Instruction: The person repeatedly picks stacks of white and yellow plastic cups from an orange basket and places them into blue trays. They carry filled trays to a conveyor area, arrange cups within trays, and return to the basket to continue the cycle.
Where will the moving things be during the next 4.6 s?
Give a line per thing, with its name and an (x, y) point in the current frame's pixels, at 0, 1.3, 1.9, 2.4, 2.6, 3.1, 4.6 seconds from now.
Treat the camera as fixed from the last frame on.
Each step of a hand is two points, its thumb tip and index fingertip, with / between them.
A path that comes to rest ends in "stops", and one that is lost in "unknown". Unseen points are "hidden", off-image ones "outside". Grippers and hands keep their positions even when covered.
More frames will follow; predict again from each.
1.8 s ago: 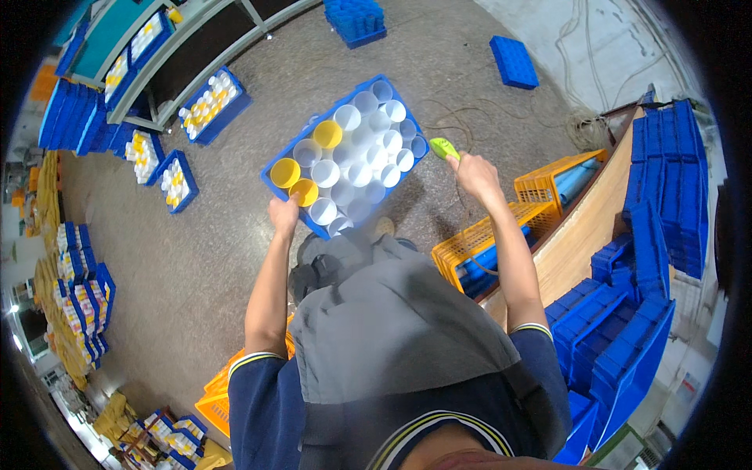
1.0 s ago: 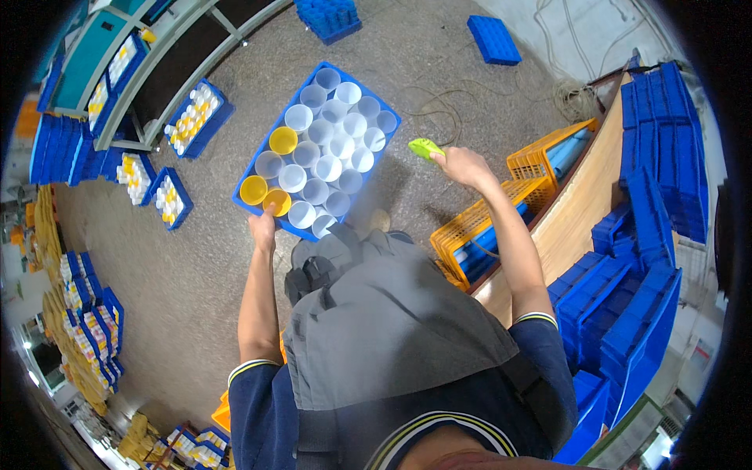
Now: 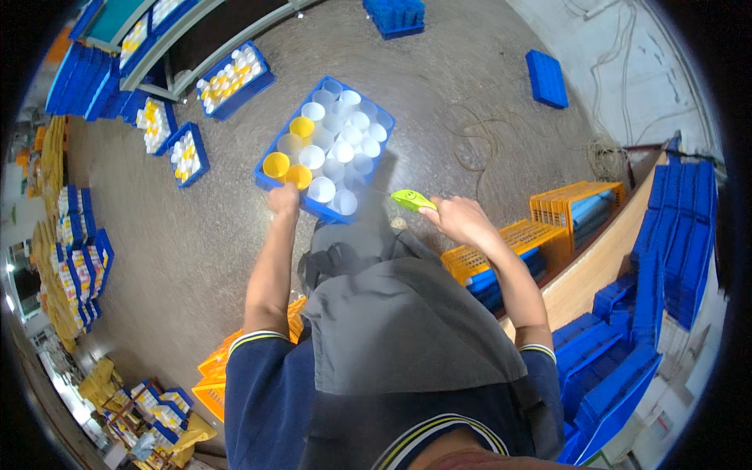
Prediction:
blue tray of empty cups (three yellow): (325, 149) (299, 127) (299, 73) stops
blue tray of empty cups (four yellow): hidden (299, 76) (299, 76) (323, 109) (318, 93) (323, 31) (394, 162)
lime green air blow gun: (411, 200) (427, 188) (411, 200) (395, 199) (361, 174) (358, 157) (464, 161)
left hand: (289, 181)/(286, 191) (291, 185)/(291, 194) (288, 128)/(292, 137) (314, 174)/(310, 174) (317, 164)/(311, 166) (295, 163)/(285, 159) (323, 179)/(307, 162)
right hand: (423, 209)/(436, 210) (425, 193)/(438, 202) (406, 204)/(415, 209) (390, 203)/(398, 207) (362, 177)/(371, 179) (358, 163)/(370, 167) (473, 172)/(478, 174)

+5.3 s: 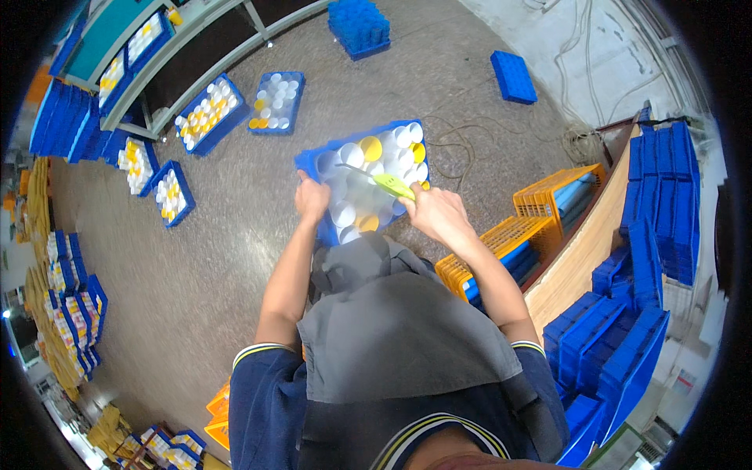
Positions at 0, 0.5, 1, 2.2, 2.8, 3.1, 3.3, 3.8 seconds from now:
blue tray of empty cups (four yellow): (362, 179) (346, 168) (341, 166) (323, 164) (316, 162) (320, 160) (321, 153) (271, 110)
lime green air blow gun: (394, 186) (418, 197) (456, 170) (399, 207) (383, 185) (399, 183) (438, 134) (410, 97)
left hand: (321, 186)/(294, 171) (299, 190)/(291, 192) (288, 200)/(287, 201) (287, 185)/(284, 192) (287, 191)/(268, 198) (286, 193)/(268, 199) (281, 195)/(279, 201) (245, 160)/(246, 161)
right hand: (403, 202)/(415, 194) (425, 207)/(438, 208) (461, 176)/(472, 181) (411, 217)/(421, 212) (397, 196)/(408, 189) (414, 189)/(424, 181) (447, 147)/(459, 145) (412, 106)/(426, 109)

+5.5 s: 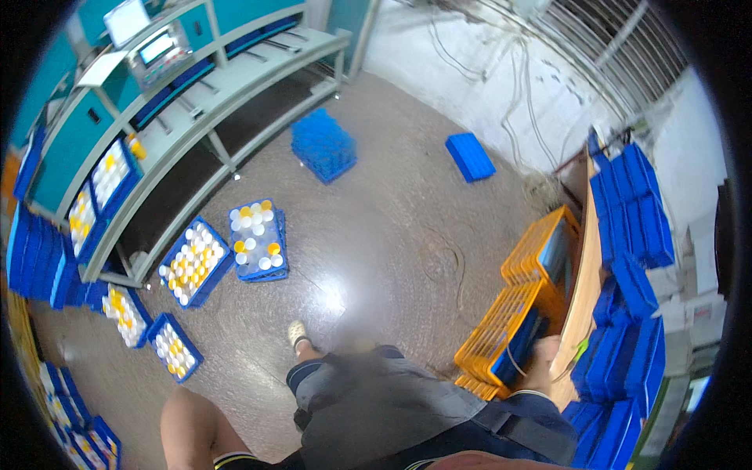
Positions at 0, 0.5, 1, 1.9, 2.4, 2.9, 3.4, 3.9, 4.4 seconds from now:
bunch of translucent white cups: hidden hidden (37, 269) (89, 248) (72, 242) (167, 249) (198, 230) stops
bunch of yellow and white cups: hidden hidden (40, 259) (69, 222) (70, 208) (200, 242) (206, 235) stops
right hand: (554, 337)/(554, 341) (249, 308)/(253, 298) (311, 282)/(319, 281) (104, 241)/(104, 234) (92, 227)/(91, 225) (208, 255)/(211, 259) (211, 251)/(214, 249) (195, 241)/(198, 234) (126, 192)/(125, 184)

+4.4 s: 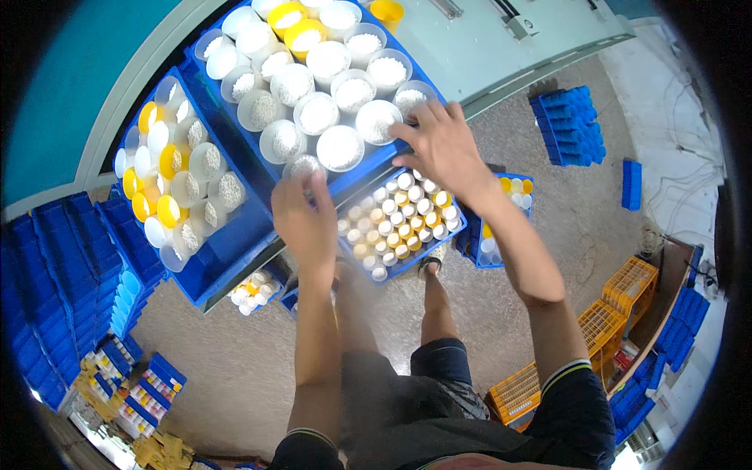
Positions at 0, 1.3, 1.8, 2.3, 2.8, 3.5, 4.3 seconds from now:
bunch of translucent white cups: (322, 161) (407, 189) (411, 189) (411, 189) (411, 189) (411, 189) hidden
bunch of translucent white cups: (396, 112) (441, 220) (432, 214) (432, 214) (432, 214) (432, 214) hidden
translucent white cups with pellets: hidden hidden hidden (320, 299) (321, 298) (351, 289) (408, 270)
left hand: (321, 174)/(313, 183) (402, 196)/(397, 197) (399, 236)/(395, 239) (368, 332)/(369, 337) (329, 292)/(328, 295) (354, 340)/(353, 338) (410, 282)/(410, 284)
right hand: (405, 158)/(400, 131) (427, 229)/(427, 223) (436, 246)/(436, 243) (398, 281)/(399, 278) (353, 296)/(350, 294) (346, 333)/(352, 331) (406, 184)/(404, 184)

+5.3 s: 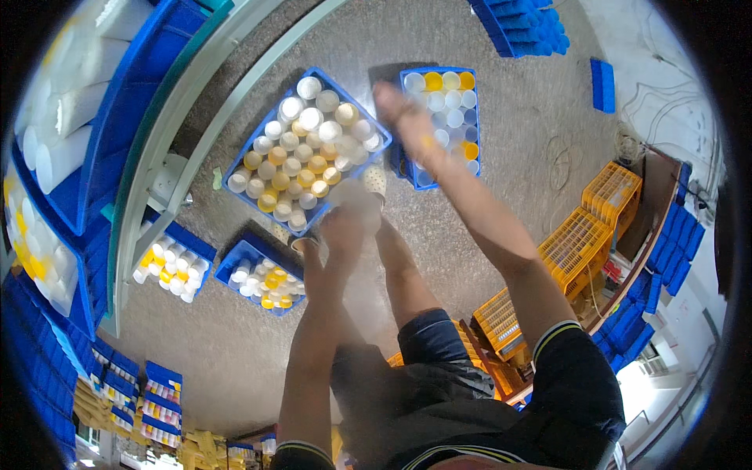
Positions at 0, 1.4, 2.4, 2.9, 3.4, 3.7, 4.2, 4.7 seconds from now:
translucent white cups with pellets: (353, 202) (364, 153) (359, 155) (365, 150) (359, 155) hidden hidden hidden
bunch of mostly yellow cups: hidden hidden hidden hidden hidden (38, 278) (47, 268) (143, 399)
bunch of white cups with one yellow: hidden hidden hidden hidden hidden (39, 222) (52, 207) (144, 345)
left hand: (354, 214)/(352, 214) (366, 153)/(363, 165) (360, 157)/(361, 170) (372, 153)/(369, 163) (319, 210)/(313, 196) (70, 290)/(39, 283) (59, 264)/(39, 241) (192, 402)/(142, 390)
right hand: (381, 112)/(378, 104) (418, 220)/(418, 215) (415, 224)/(414, 222) (414, 222)/(413, 221) (394, 198)/(396, 184) (83, 268)/(52, 249) (58, 218)/(41, 211) (192, 386)/(139, 374)

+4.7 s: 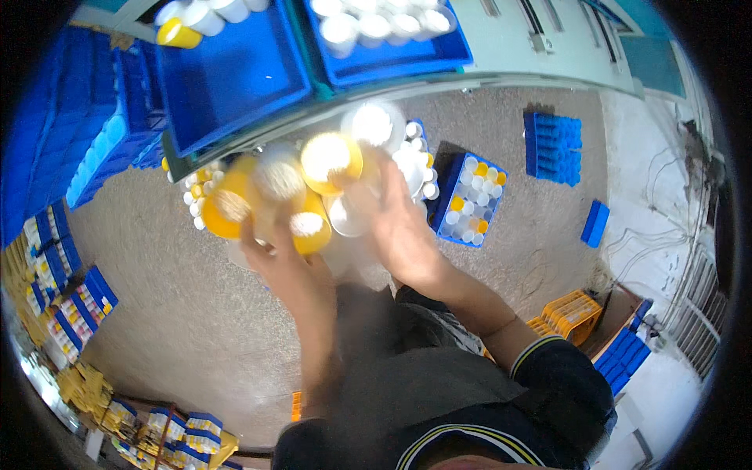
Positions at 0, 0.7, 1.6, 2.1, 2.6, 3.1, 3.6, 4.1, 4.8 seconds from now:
bunch of mostly yellow cups: (266, 211) (357, 187) (346, 187) (346, 187) (346, 187) hidden hidden hidden hidden
bunch of white cups with one yellow: (362, 167) (389, 179) (384, 180) (382, 182) (382, 182) hidden hidden hidden hidden
bunch of translucent cups with one yellow: (188, 23) (188, 23) (188, 23) (188, 23) (188, 23) (193, 20) (166, 112) (327, 189) (345, 159)
bunch of white cups with one yellow: outside outside outside outside outside outside (268, 31) (388, 176) (373, 151)
left hand: (300, 248)/(286, 201) (367, 200)/(364, 183) (358, 220)/(354, 202) (346, 230)/(339, 219) (277, 192)/(272, 181) (191, 19)/(197, 12) (158, 130)/(161, 110) (325, 196)/(322, 186) (343, 163)/(343, 157)
right hand: (363, 215)/(344, 177) (383, 184)/(384, 175) (382, 198)/(380, 181) (387, 211)/(385, 198) (367, 217)/(360, 212) outside (285, 43)/(273, 36) (383, 187)/(382, 190) (366, 153)/(373, 145)

